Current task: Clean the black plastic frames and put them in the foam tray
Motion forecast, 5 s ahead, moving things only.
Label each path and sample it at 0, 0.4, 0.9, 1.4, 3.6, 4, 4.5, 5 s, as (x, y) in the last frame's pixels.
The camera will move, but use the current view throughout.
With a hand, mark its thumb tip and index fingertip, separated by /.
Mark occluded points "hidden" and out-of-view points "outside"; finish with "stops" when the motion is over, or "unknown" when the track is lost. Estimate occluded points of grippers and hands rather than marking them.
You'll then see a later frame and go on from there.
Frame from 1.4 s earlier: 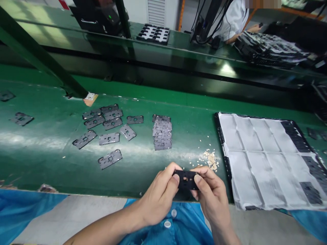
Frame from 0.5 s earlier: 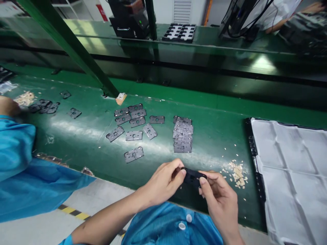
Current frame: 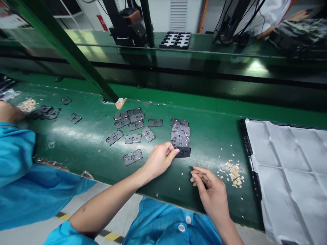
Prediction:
stack of black plastic frames: (180, 133) (180, 133) (180, 133) (180, 133) (180, 133) (180, 133) (181, 143) (175, 147)
left hand: (178, 149)/(171, 156) (173, 149)/(169, 155) (185, 198)/(192, 178) (228, 210)/(217, 171) (172, 106)/(170, 105) (175, 133)/(174, 118) (179, 155)/(179, 130) (177, 152)/(176, 147)
right hand: (194, 174)/(193, 170) (201, 175)/(195, 171) (222, 177)/(214, 170) (236, 182)/(231, 179) (232, 179)/(229, 177) (193, 153)/(194, 140) (184, 147)/(177, 128) (182, 152)/(178, 149)

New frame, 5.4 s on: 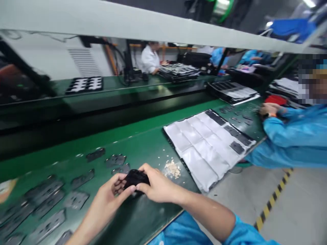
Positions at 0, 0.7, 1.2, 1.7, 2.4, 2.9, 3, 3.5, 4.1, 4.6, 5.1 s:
stack of black plastic frames: (136, 180) (226, 172) (261, 172) (261, 168) (258, 160) (256, 157) (255, 156) (254, 148) (260, 156) (252, 149) (253, 152)
black plastic frame: hidden hidden hidden hidden hidden hidden hidden (246, 143) (228, 142) hidden hidden
black plastic frame: hidden hidden hidden hidden hidden hidden hidden hidden hidden (244, 143) (228, 141)
left hand: (136, 184)/(132, 181) (225, 164)/(220, 160) (242, 141)/(237, 140) (243, 144)/(239, 142) (236, 140)/(236, 138) (232, 144)/(230, 140) (229, 145)/(230, 140) (251, 141)/(239, 143) (233, 142)/(231, 139) (248, 144)/(239, 144) (229, 142)/(229, 135)
right hand: (138, 187)/(138, 175) (229, 170)/(216, 163) (262, 167)/(250, 167) (261, 161)/(251, 164) (261, 155)/(252, 155) (259, 154)/(251, 154) (258, 152)/(250, 153) (254, 144)/(249, 145) (261, 153)/(256, 154) (250, 145)/(247, 146) (254, 149)/(250, 149)

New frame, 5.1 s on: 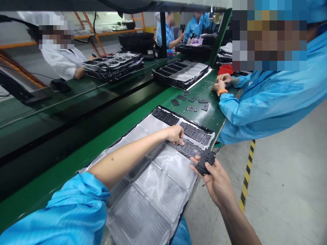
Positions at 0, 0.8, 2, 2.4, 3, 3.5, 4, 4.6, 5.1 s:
stack of black plastic frames: (205, 163) (200, 157) (203, 162) (201, 158) (200, 153) hidden hidden hidden hidden
black plastic frame: hidden hidden hidden hidden hidden (166, 132) (164, 135) (170, 138) (173, 140)
left hand: (184, 147)/(182, 138) (184, 139)/(181, 139) (180, 136)/(177, 135) (181, 146)/(176, 139) (188, 145)/(183, 141) (169, 126)/(164, 128) (168, 130)/(163, 131) (171, 137)/(170, 134) (172, 140)/(172, 141)
right hand: (205, 160)/(204, 156) (200, 153)/(199, 150) (202, 157)/(203, 156) (200, 155)/(203, 152) (199, 151)/(203, 149) (181, 159)/(181, 143) (176, 163)/(181, 141) (193, 162)/(195, 144) (190, 166)/(189, 151)

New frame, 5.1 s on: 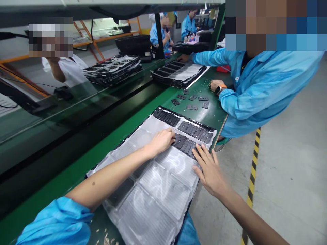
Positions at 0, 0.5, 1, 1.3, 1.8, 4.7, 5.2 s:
left hand: (174, 140)/(174, 141) (177, 143)/(173, 142) (177, 140)/(173, 140) (178, 142)/(174, 140) (179, 144)/(177, 141) outside outside
right hand: (193, 164)/(191, 149) (186, 159)/(182, 146) (183, 155)/(179, 143) (199, 157)/(195, 145) (205, 161)/(200, 148) unknown

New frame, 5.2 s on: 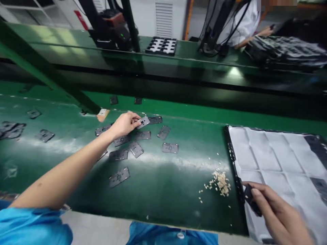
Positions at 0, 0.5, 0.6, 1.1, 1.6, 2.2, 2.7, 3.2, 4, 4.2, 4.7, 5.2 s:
black plastic frame: (252, 200) (268, 208) (276, 211) (289, 221) (270, 206) (248, 190) (254, 188) (239, 187) (192, 186) (193, 190) (195, 194) (197, 199)
pile of beige paper scraps: (221, 182) (221, 182) (222, 181) (223, 184) (228, 188) (228, 187) (227, 190) (221, 181) stops
left hand: (142, 120)/(141, 118) (213, 214)/(196, 175) (232, 204)/(214, 168) (229, 176)/(223, 153) (238, 197)/(230, 167) (232, 167)/(230, 155) (227, 180)/(228, 183) (227, 188)/(228, 191) (189, 187)/(189, 194) (188, 192)/(189, 199) (183, 184)/(182, 202) (183, 187)/(182, 204)
right hand: (250, 193)/(243, 187) (275, 202)/(265, 193) (285, 206)/(274, 197) (298, 216)/(285, 205) unknown

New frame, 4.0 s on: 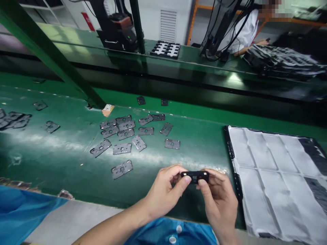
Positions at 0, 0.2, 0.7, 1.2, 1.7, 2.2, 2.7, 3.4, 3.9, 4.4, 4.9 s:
black plastic frame: (195, 177) (196, 180) (197, 184) (199, 188) (201, 189) (206, 188) (206, 189) (206, 189) (206, 190) (204, 187) (205, 187)
left hand: (192, 177)/(191, 184) (191, 181)/(192, 188) (187, 174)/(185, 190) (187, 177)/(185, 192) (189, 180)/(189, 194) (199, 186)/(200, 197) (198, 186)/(198, 198) (199, 185)/(198, 198) (199, 187)/(198, 200) (198, 183)/(196, 197) (197, 184)/(198, 197)
right hand: (201, 180)/(204, 174) (208, 186)/(212, 181) (206, 192)/(207, 191) (209, 196)/(207, 195) (211, 196)/(211, 196) (216, 194)/(214, 190) (216, 194)/(215, 190) (217, 195)/(216, 192) (217, 194)/(214, 191) (217, 193)/(213, 191) (216, 191)/(213, 188)

